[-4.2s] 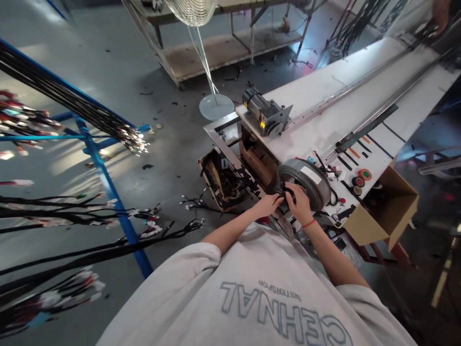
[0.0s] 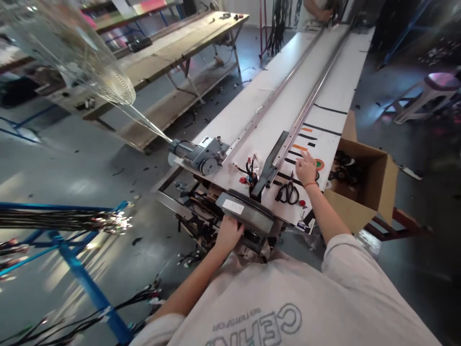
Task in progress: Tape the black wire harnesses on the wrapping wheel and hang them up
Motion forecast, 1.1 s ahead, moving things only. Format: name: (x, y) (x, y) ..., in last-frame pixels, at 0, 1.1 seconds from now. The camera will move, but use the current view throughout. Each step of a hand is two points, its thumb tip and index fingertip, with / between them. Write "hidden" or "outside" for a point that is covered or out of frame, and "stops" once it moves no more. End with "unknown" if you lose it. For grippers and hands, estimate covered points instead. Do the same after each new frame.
right hand: (298, 163)/(294, 160) (302, 200)/(319, 197)

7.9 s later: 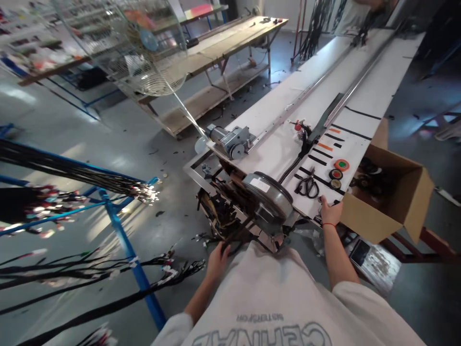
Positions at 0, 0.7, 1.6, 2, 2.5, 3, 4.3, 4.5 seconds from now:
black scissors: (308, 185) (308, 185) (308, 185) (307, 184) (302, 185) (245, 237) (301, 200) (301, 200)
left hand: (231, 245)/(231, 247) (240, 231)/(241, 233) (258, 202)/(260, 210) (260, 202)/(252, 198) (251, 198)/(245, 190) (248, 197)/(243, 185) (266, 210)/(260, 220) (259, 211)/(260, 214)
right hand: (322, 196)/(337, 200) (323, 196)/(336, 200) (255, 167)/(259, 178) (301, 196)/(307, 191) (300, 192)/(305, 191) (259, 211)/(246, 238) (336, 170)/(340, 165) (333, 171)/(339, 167)

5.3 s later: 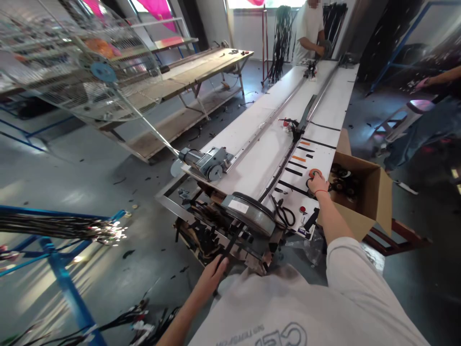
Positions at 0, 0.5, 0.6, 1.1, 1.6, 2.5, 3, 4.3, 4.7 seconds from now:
left hand: (231, 260)/(228, 266) (227, 234)/(225, 246) (223, 232)/(222, 244) (227, 232)/(229, 240) (235, 234)/(233, 239) (239, 237)/(235, 237) (222, 270)/(220, 279) (231, 244)/(233, 249) (229, 271)/(220, 277)
right hand: (311, 180)/(314, 174) (283, 206)/(281, 198) (251, 238)/(246, 228) (236, 233)/(238, 229) (234, 228)/(241, 228) (231, 230)/(233, 232) unknown

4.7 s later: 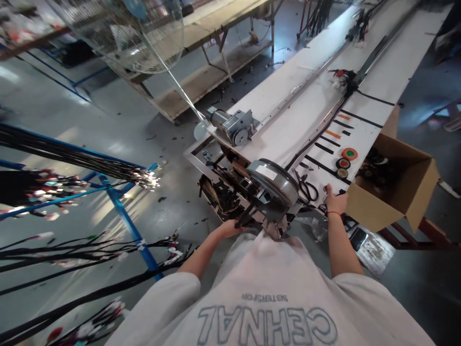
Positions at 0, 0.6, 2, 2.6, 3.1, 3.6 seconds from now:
black wire harness: (301, 152) (300, 149) (304, 145) (312, 144) stops
left hand: (247, 229)/(239, 232) (230, 240)/(230, 244) (250, 198)/(230, 177) (256, 216)/(254, 206) (240, 228)/(242, 231) (249, 210)/(248, 217)

